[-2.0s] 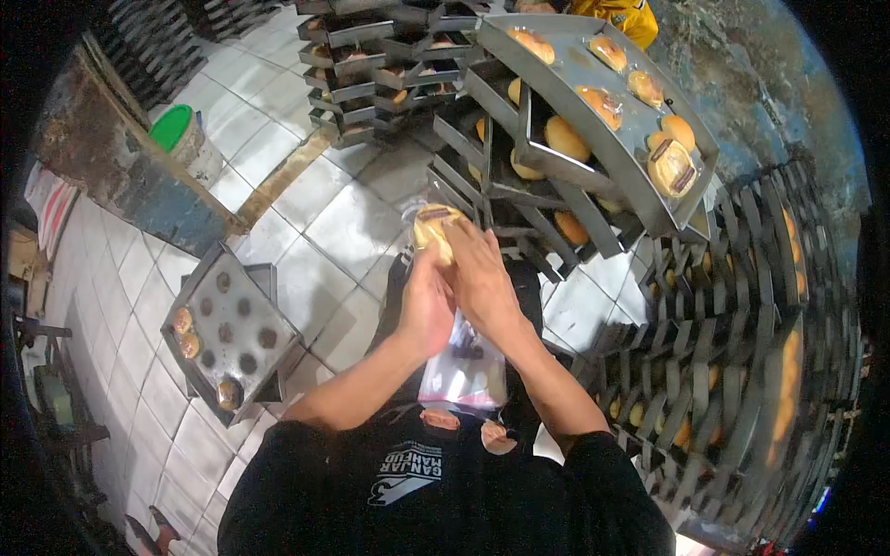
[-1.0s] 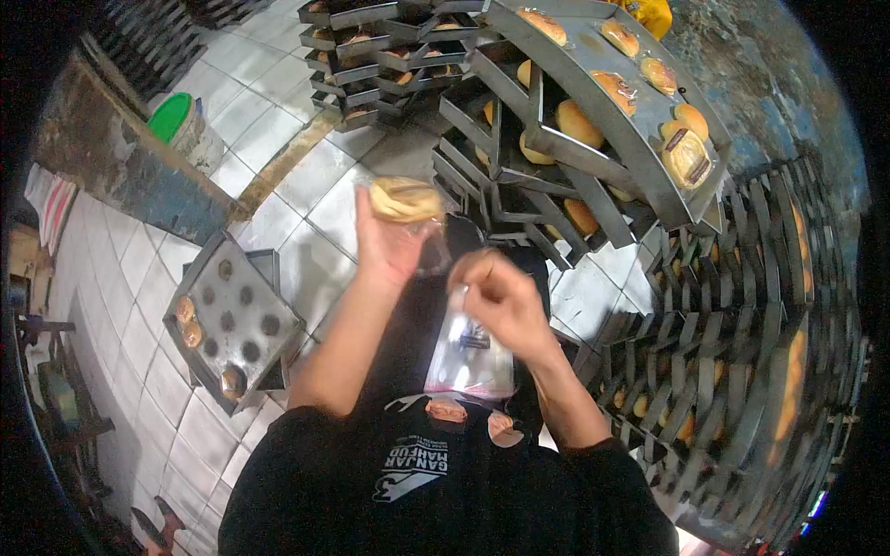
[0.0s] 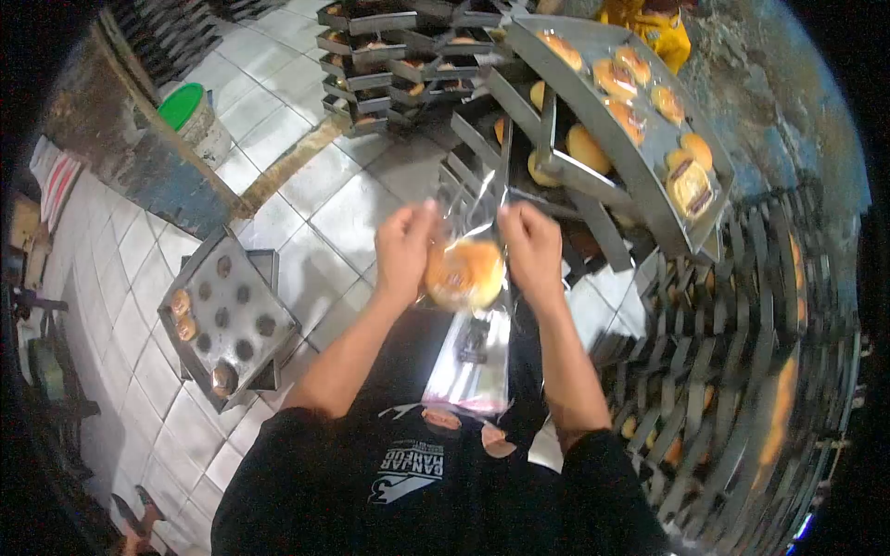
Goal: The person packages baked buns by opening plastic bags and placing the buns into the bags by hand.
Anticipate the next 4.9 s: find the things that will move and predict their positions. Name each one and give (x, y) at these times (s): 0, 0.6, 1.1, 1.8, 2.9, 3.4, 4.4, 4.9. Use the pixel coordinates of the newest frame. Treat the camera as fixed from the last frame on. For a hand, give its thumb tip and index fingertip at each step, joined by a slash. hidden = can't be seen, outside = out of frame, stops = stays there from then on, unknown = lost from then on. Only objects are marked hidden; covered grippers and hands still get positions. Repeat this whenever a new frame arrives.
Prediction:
golden bun: (464, 274) (436, 254) (249, 325) (246, 336) stops
wrapped golden bun: (185, 327) (185, 327) (185, 327) (182, 327) (640, 60) (615, 80) stops
wrapped golden bun: (688, 188) (688, 188) (688, 188) (688, 188) (688, 188) (684, 191) (673, 175) (673, 175)
golden bun: (697, 150) (697, 150) (697, 150) (697, 150) (697, 150) hidden hidden (688, 176)
clear printed plastic bag: (466, 250) (427, 250) (249, 325) (246, 336) stops
left hand: (426, 205)/(433, 226) (354, 249)/(368, 238) (234, 339)/(235, 336) (205, 322)/(199, 323) (648, 78)/(651, 65) (483, 329)/(492, 286) (462, 290)/(464, 299) (458, 280)/(464, 294)
right hand: (508, 207)/(508, 232) (430, 277)/(441, 246) (363, 321)/(361, 290) (454, 280)/(466, 275) (547, 332)/(554, 316) (690, 185)/(711, 160) (737, 168)/(733, 164) (682, 148)/(694, 150)

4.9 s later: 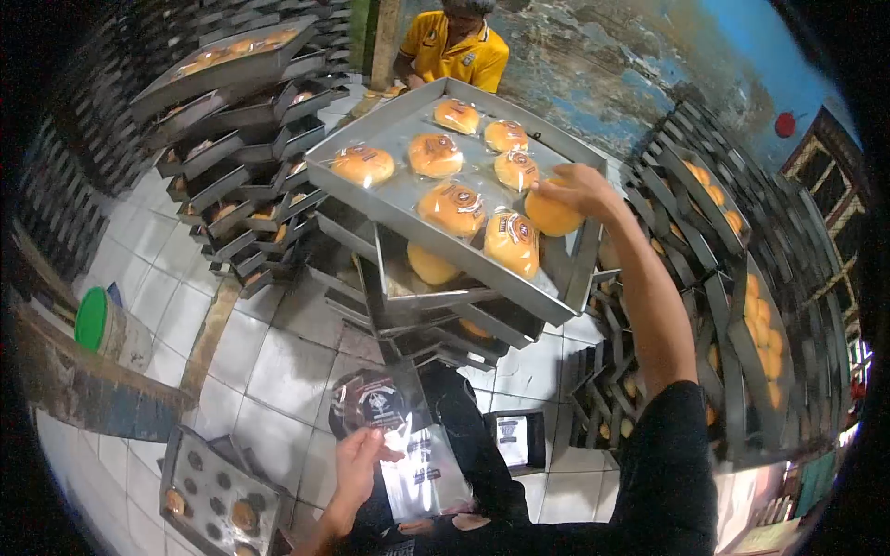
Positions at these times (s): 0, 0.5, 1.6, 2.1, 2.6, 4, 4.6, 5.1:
golden bun: (552, 207) (438, 400) (370, 449) (339, 409) (333, 391) (357, 435) (582, 213) hidden
clear printed plastic bag: (380, 404) (351, 342) (356, 408) (342, 397) (341, 389) (360, 424) (576, 205) hidden
left hand: (374, 433)/(386, 440) (345, 362)/(357, 359) (340, 415)/(369, 409) (333, 418)/(350, 394) (298, 382)/(334, 363) (319, 427)/(327, 434) (397, 462)/(378, 459) (390, 485)/(384, 464)
right hand: (530, 188)/(547, 176) (444, 417)/(448, 363) (393, 444)/(380, 436) (366, 433)/(339, 407) (367, 452)/(358, 444) (391, 398)/(401, 416) (571, 335)/(606, 305) (443, 471)/(442, 434)

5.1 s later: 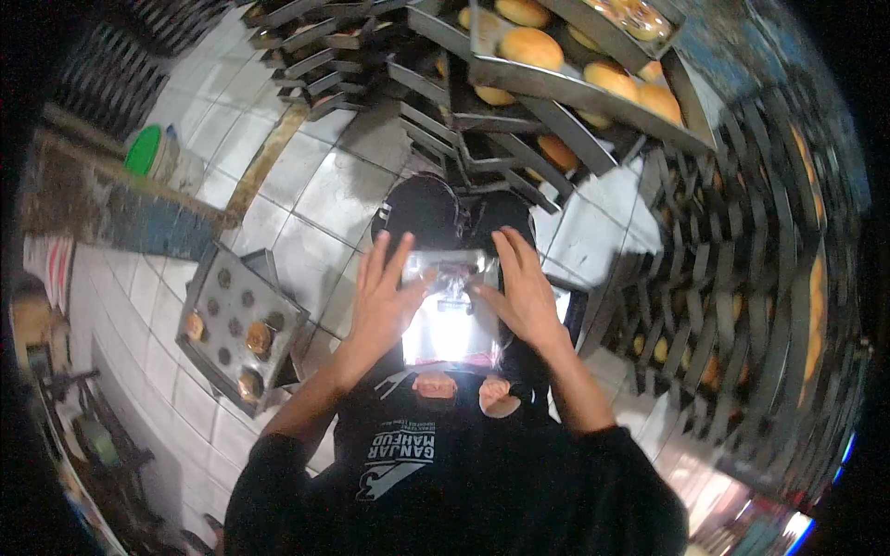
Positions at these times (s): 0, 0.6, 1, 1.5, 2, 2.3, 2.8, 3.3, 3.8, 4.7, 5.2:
golden bun: (530, 49) (528, 53) (569, 16) (449, 191) (417, 149) (423, 157) (425, 204) (418, 195) (508, 114) (538, 51) (538, 51)
golden bun: (610, 81) (610, 81) (610, 81) (610, 81) (610, 81) (610, 81) (610, 81) (610, 81) (610, 81) (615, 90) (512, 142)
clear printed plastic bag: (451, 295) (420, 177) (386, 141) (430, 158) (417, 151) (426, 165) (425, 198) (421, 188) (498, 111) (537, 50) (537, 50)
clear printed plastic bag: hidden hidden hidden hidden hidden hidden hidden hidden hidden (467, 260) (359, 185)
left hand: (422, 290)/(423, 260) (400, 205)/(410, 203) (367, 157)/(384, 160) (418, 154)/(448, 161) (413, 146)/(422, 138) (374, 141)/(427, 136) (378, 176)/(399, 170) (356, 167)/(365, 174) (419, 143)/(416, 123) (425, 262)/(417, 272) (339, 193)/(351, 194)
right hand: (486, 287)/(498, 240) (522, 28)/(539, 26) (562, 22)/outside (457, 221)/(456, 188) (440, 194)/(417, 158) (416, 258)/(412, 252) (450, 188)/(455, 171) (458, 139)/(467, 167) (516, 150)/(547, 92) (605, 70)/(623, 80) (502, 176)/(519, 128)

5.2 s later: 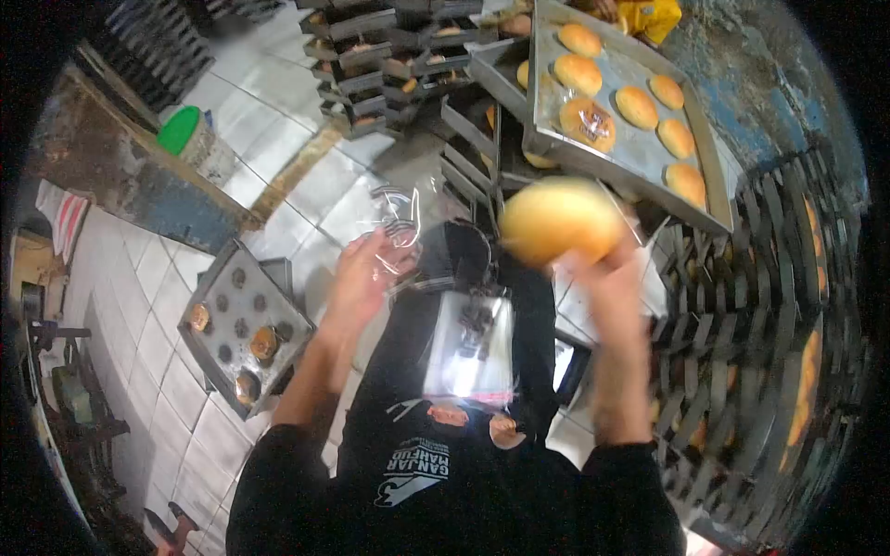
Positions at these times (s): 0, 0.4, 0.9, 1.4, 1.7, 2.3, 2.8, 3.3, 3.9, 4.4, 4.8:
golden bun: (560, 222) (504, 233) (441, 247) (441, 248) (444, 248) (443, 212) (415, 198) (452, 263) (454, 234) (602, 131) (644, 142)
clear printed plastic bag: (403, 227) (471, 197) (426, 224) (436, 204) (424, 204) (446, 213) (422, 211) (452, 263) (454, 233) (600, 131) (644, 142)
left hand: (384, 231)/(393, 233) (488, 197)/(522, 202) (414, 222)/(443, 220) (414, 215)/(454, 209) (415, 226)/(447, 215) (436, 219)/(452, 204) (370, 185)/(425, 177) (417, 232)/(459, 240) (410, 226)/(413, 239) (506, 281)/(507, 234) (493, 342)/(499, 310)
right hand: (552, 258)/(571, 212) (525, 271)/(535, 247) (449, 287)/(452, 262) (474, 285)/(453, 247) (453, 292)/(442, 245) (465, 252)/(450, 212) (443, 420)/(447, 412) (465, 290)/(483, 264) (498, 232)/(505, 260) (658, 214)/(671, 210) (528, 347)/(532, 328)

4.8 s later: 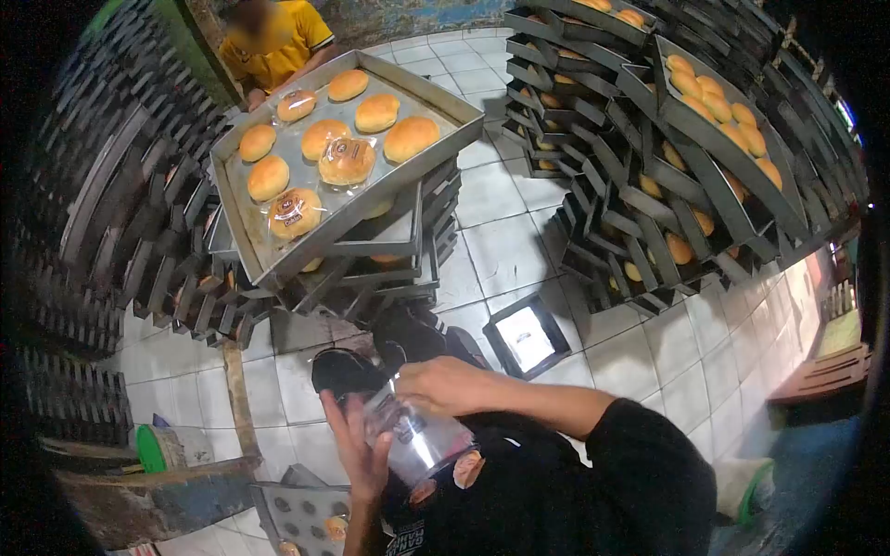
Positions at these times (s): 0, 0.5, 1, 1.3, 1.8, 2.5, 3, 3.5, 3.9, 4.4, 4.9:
golden bun: (410, 138) (403, 138) (334, 380) (326, 370) (290, 359) (287, 373) (283, 401) (326, 407) (326, 398) (353, 162) (353, 162)
clear printed plastic bag: (396, 417) (336, 351) (295, 337) (290, 362) (285, 364) (292, 379) (284, 409) (314, 396) (327, 400) (353, 162) (353, 162)
left hand: (383, 428)/(367, 404) (338, 389)/(348, 381) (294, 340)/(305, 338) (290, 372)/(303, 352) (276, 372)/(288, 346) (255, 389)/(273, 363) (259, 407)/(272, 385) (271, 387)/(287, 385) (306, 416)/(313, 410) (382, 430)/(371, 412) (321, 406)/(331, 412)
right hand: (406, 409)/(398, 393) (381, 144)/(393, 116) (351, 403)/(317, 384) (334, 398)/(302, 382) (308, 387)/(276, 375) (348, 473)/(347, 460) (331, 427)/(332, 408) (290, 377)/(311, 375) (354, 388)/(364, 401) (383, 357)/(381, 334) (224, 200)/(225, 176)

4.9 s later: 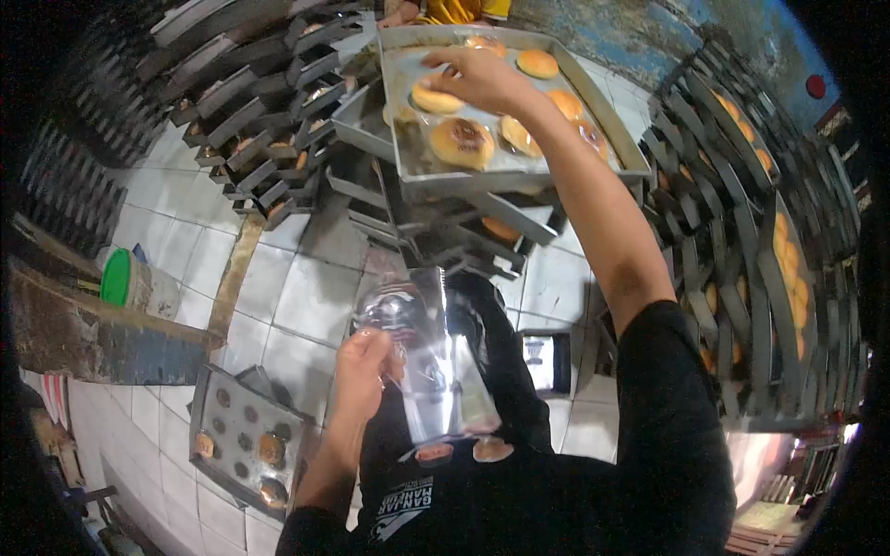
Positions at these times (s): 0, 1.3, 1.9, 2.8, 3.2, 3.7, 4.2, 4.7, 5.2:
golden bun: (437, 96) (371, 286) (368, 270) (394, 327) (409, 350) (388, 338) (454, 96) stops
clear printed plastic bag: (400, 316) (374, 283) (375, 273) (393, 318) (402, 325) (389, 335) (453, 96) stops
clear printed plastic bag: hidden hidden hidden hidden hidden hidden hidden (437, 374) (379, 306)
left hand: (386, 338)/(393, 348) (362, 311)/(386, 290) (317, 275)/(353, 255) (339, 309)/(360, 309) (333, 317)/(354, 325) (351, 359)/(362, 357) (435, 364)/(433, 335) (428, 398)/(434, 382) (371, 331)/(381, 337)
right hand: (423, 82)/(427, 62) (394, 337)/(376, 304) (425, 481)/(430, 470) (400, 315)/(402, 304) (403, 292)/(411, 315) (429, 347)/(432, 362) (509, 238)/(521, 201) (480, 378)/(469, 362) (487, 80)/(504, 73)

